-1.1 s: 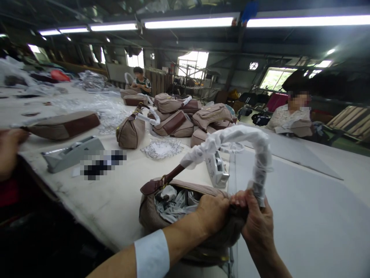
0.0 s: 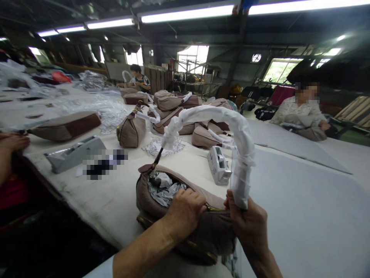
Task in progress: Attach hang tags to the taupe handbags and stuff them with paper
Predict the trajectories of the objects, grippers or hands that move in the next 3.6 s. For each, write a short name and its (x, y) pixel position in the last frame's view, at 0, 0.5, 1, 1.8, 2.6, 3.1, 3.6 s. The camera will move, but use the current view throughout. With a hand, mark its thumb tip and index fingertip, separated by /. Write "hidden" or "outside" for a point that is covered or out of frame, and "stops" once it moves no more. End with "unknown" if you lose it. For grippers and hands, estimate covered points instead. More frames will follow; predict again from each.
taupe handbag with wrapped handle: (185, 216) (176, 210) (181, 216) (179, 214) (185, 195) (184, 189) (189, 190)
left hand: (205, 206)/(202, 210) (188, 197)/(185, 199) (197, 199)/(191, 198) (161, 172)/(159, 173) unknown
right hand: (228, 195)/(227, 202) (198, 211)/(202, 202) (211, 210)/(209, 212) (216, 223)/(210, 225) (217, 241)/(208, 233) (181, 182)/(182, 169) (172, 190)/(170, 174)

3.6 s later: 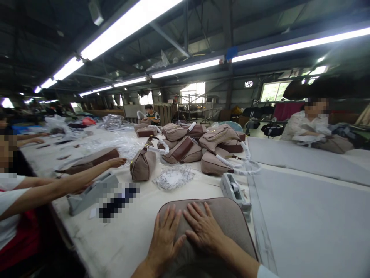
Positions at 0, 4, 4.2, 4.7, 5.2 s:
taupe handbag with wrapped handle: (205, 232) hidden (198, 221) (203, 249) (204, 248)
small white paper wrap: hidden (203, 182) (199, 207) (196, 216) (189, 220)
right hand: (187, 234)/(183, 212) (202, 178)/(202, 181) (206, 206)/(206, 207) (204, 209)/(197, 205) (205, 206)/(200, 206)

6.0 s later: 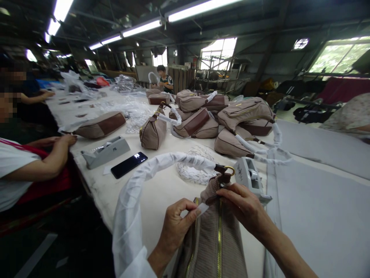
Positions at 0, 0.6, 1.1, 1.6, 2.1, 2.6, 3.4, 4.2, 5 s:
taupe handbag with wrapped handle: (217, 243) (215, 240) (216, 233) (218, 232) (222, 235) (224, 238) (228, 233) (226, 233) (220, 240)
small white paper wrap: (201, 208) (205, 193) (207, 193) (205, 195) (207, 198) (211, 200) (214, 200) (214, 206) hidden
piece of clear tape: hidden hidden hidden hidden hidden hidden (264, 192) (262, 204) (216, 203)
left hand: (199, 209)/(199, 213) (211, 190)/(213, 193) (210, 191)/(210, 196) (209, 195)/(211, 195) (210, 197)/(213, 197) (207, 191)/(213, 194) (217, 200)/(213, 211) (216, 205)/(215, 212) (218, 211)/(222, 216)
right hand: (226, 197)/(217, 193) (223, 197)/(214, 187) (219, 193)/(212, 190) (218, 192)/(216, 197) (221, 194)/(216, 195) (226, 200)/(217, 191) (270, 187)/(268, 192) (260, 205)/(261, 215) (220, 202)/(225, 208)

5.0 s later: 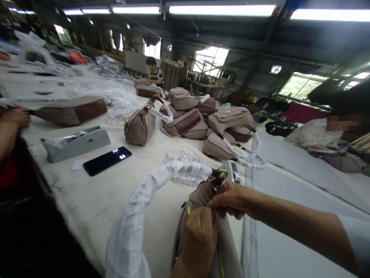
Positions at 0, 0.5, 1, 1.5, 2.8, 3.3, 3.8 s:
taupe handbag with wrapped handle: (213, 243) (221, 252) (226, 262) (219, 275) (212, 255) (222, 266) (220, 252)
small white paper wrap: hidden hidden (214, 217) (208, 222) (188, 219) (188, 219) hidden
left hand: (211, 213)/(214, 218) (212, 213)/(216, 213) (219, 215)/(215, 225) (214, 220)/(210, 224) (190, 240)/(179, 216) (212, 252)/(209, 224) outside/(250, 264)
right hand: (214, 204)/(219, 210) (219, 212)/(222, 215) (225, 225)/(223, 218) (217, 222)/(216, 217) (223, 228)/(221, 212) unknown

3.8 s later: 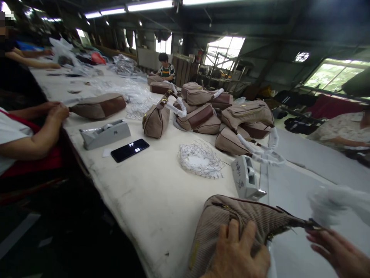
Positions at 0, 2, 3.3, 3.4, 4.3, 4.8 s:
taupe handbag with wrapped handle: (234, 236) (221, 193) (245, 245) (246, 246) (243, 247) (250, 250)
small white paper wrap: hidden (219, 170) (238, 205) (240, 205) (243, 207) (247, 208)
left hand: outside/(264, 246) (211, 176)/(213, 177) (242, 206)/(231, 211) (243, 207)/(232, 211) unknown
right hand: (307, 228)/(300, 227) (219, 167)/(221, 169) (256, 216)/(249, 209) (255, 217)/(248, 209) (253, 216)/(248, 211) (297, 255)/(292, 260)

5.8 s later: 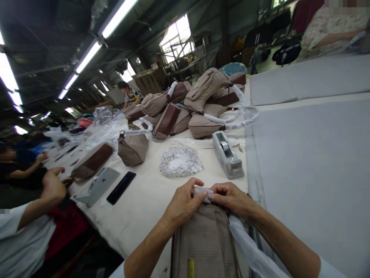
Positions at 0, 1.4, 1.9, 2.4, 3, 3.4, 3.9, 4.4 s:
taupe handbag with wrapped handle: (202, 239) (192, 243) (193, 241) (193, 242) (195, 246) (193, 253) (188, 254) (190, 241)
small white paper wrap: (203, 193) (194, 197) (195, 204) (195, 206) (196, 207) (194, 210) (188, 211) (189, 210)
left hand: (206, 193)/(205, 192) (195, 201)/(200, 200) (195, 206)/(201, 203) (193, 205)/(200, 208) (194, 207)/(200, 207) (198, 210)/(190, 223) (196, 212)/(191, 221) (194, 210)/(190, 219)
right hand: (208, 195)/(211, 202) (199, 200)/(200, 204) (201, 203)/(199, 206) (207, 209)/(197, 206) (206, 211)/(200, 209) (202, 210)/(200, 214) (198, 211)/(198, 215) (202, 207)/(199, 204)

